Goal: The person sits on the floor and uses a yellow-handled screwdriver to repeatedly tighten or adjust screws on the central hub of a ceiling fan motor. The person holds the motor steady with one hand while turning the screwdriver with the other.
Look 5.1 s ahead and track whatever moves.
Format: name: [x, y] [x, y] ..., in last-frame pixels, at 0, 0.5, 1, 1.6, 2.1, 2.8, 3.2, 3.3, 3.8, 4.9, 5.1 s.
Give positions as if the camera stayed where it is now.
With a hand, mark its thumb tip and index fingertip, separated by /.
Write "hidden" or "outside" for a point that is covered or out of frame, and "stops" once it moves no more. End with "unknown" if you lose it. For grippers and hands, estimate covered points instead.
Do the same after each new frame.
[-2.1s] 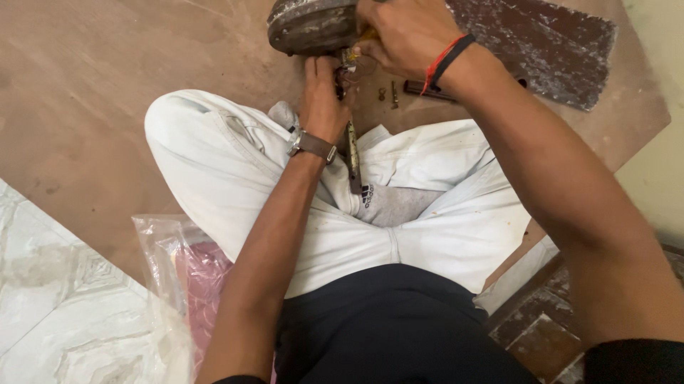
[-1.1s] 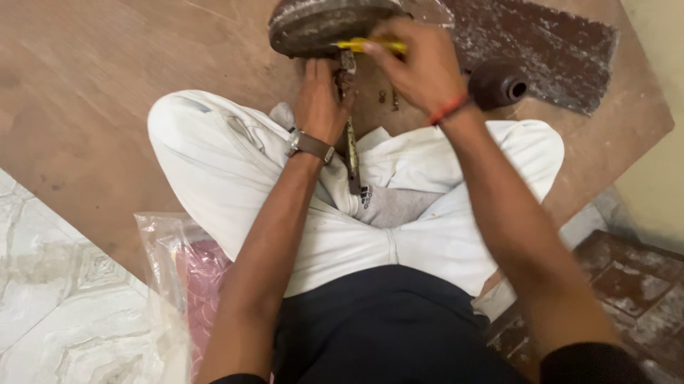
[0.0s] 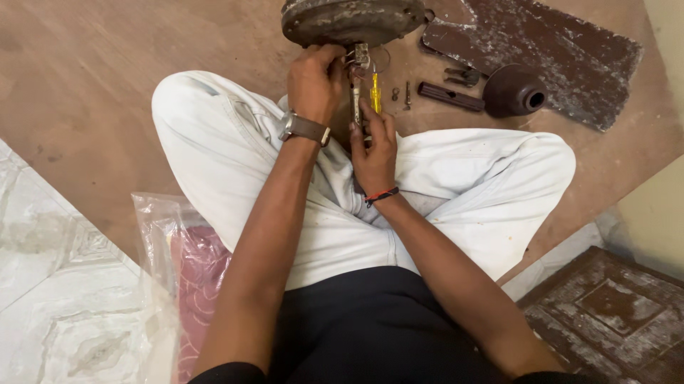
yellow-handled screwdriver: [375, 92] [374, 94] [373, 94] [371, 91] [428, 76] [389, 43] [389, 44] [387, 44] [371, 40] [381, 34] [381, 32]
left hand: [336, 58]/[341, 50] [334, 64]/[341, 51] [342, 57]/[341, 49] [347, 77]/[337, 55] [362, 90]/[345, 63] stops
right hand: [355, 126]/[364, 99] [356, 127]/[363, 101] [356, 127]/[363, 101] [362, 132]/[364, 104] [421, 99]/[432, 81] [401, 47]/[401, 31] [396, 50]/[397, 31] [394, 49]/[398, 30] [377, 42]/[372, 15] [385, 29]/outside [392, 29]/outside

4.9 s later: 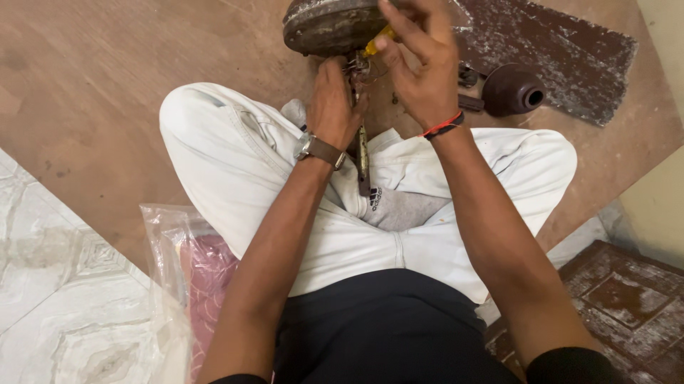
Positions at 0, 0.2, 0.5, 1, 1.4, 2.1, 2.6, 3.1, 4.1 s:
yellow-handled screwdriver: [378, 42] [379, 39] [375, 43] [378, 41] [408, 135] hidden hidden hidden hidden
left hand: [364, 95]/[344, 59] [363, 95]/[343, 60] [364, 97]/[345, 59] [364, 95]/[343, 57] [362, 93]/[344, 59] [341, 68]/[347, 59] [341, 72]/[348, 59] [345, 67]/[347, 61] [338, 66]/[342, 62]
right hand: [382, 36]/outside [389, 36]/outside [383, 40]/[382, 4] [379, 39]/[378, 1] [429, 62]/[428, 52] [358, 130]/[365, 105] stops

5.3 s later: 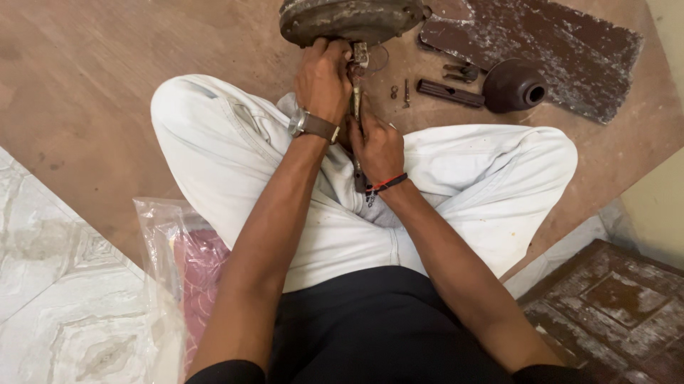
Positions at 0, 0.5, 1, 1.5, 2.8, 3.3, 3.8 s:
ceiling fan motor with shaft: [351, 18] [350, 18] [346, 17] [346, 15] [336, 15] stops
left hand: [341, 56]/[345, 47] [343, 53]/[345, 47] [338, 57]/[342, 48] [347, 67]/[341, 45] [359, 86]/[339, 50] stops
right hand: [354, 121]/[364, 92] [352, 120]/[364, 92] [351, 120]/[363, 91] [352, 120]/[363, 90] [383, 16]/outside [376, 16]/[379, 3] [370, 19]/outside

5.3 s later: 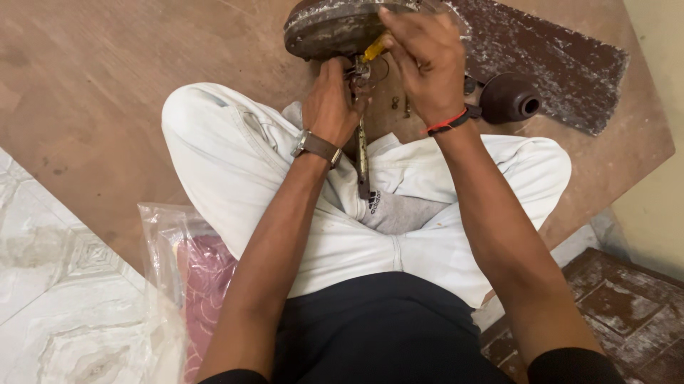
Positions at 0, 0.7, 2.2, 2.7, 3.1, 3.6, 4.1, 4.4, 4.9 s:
yellow-handled screwdriver: [375, 48] [375, 48] [367, 53] [372, 50] [372, 55] [373, 54] [432, 60] [374, 127] [377, 130]
left hand: [365, 97]/[346, 65] [365, 97]/[346, 64] [367, 95]/[348, 61] [367, 97]/[349, 64] [368, 97]/[349, 66] [369, 98]/[352, 64] [362, 89]/[352, 63] [343, 66]/[340, 54] [348, 64]/[342, 63]
right hand: [389, 41]/[385, 14] [379, 38]/[378, 11] [375, 52]/[395, 42] [382, 44]/[389, 28] [366, 47]/[389, 31] [373, 51]/[394, 32] [422, 48]/[419, 49] [362, 122]/[371, 104] [360, 123]/[370, 107]

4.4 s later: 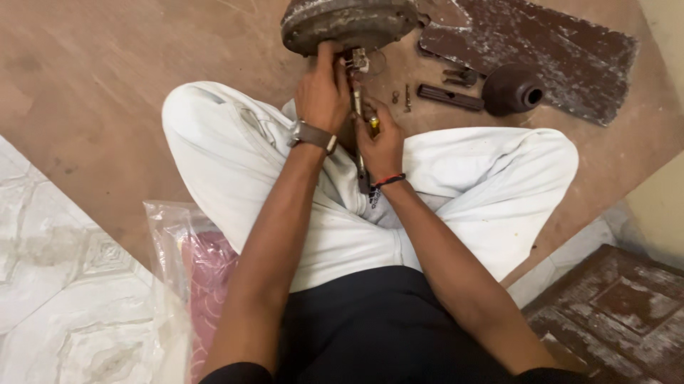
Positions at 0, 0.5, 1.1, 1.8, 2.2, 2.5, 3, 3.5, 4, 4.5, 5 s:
yellow-handled screwdriver: [373, 123] [376, 126] [378, 124] [377, 124] [375, 124] [374, 125] [371, 124] [426, 96] [389, 36] [387, 37] [379, 33]
left hand: [340, 62]/[337, 50] [345, 60]/[339, 59] [350, 65]/[348, 51] [344, 52]/[336, 50] [342, 56]/[339, 57] [346, 55]/[339, 54] [343, 60]/[339, 54] [357, 72]/[341, 53] stops
right hand: [361, 117]/[369, 99] [359, 118]/[369, 102] [362, 118]/[368, 102] [362, 119]/[367, 103] [361, 119]/[366, 102] [361, 119]/[366, 102] [359, 118]/[365, 98] [430, 70]/[428, 59] [403, 32]/[412, 14] [399, 31]/[412, 17] [396, 30]/[400, 19]

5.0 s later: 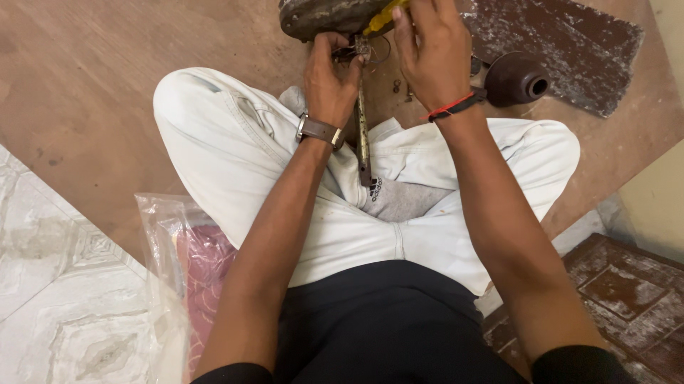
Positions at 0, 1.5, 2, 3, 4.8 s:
right hand: [401, 13]/[405, 2] [414, 10]/[421, 5] [400, 27]/[401, 13] [382, 33]/[391, 14] [390, 35]/[400, 9]

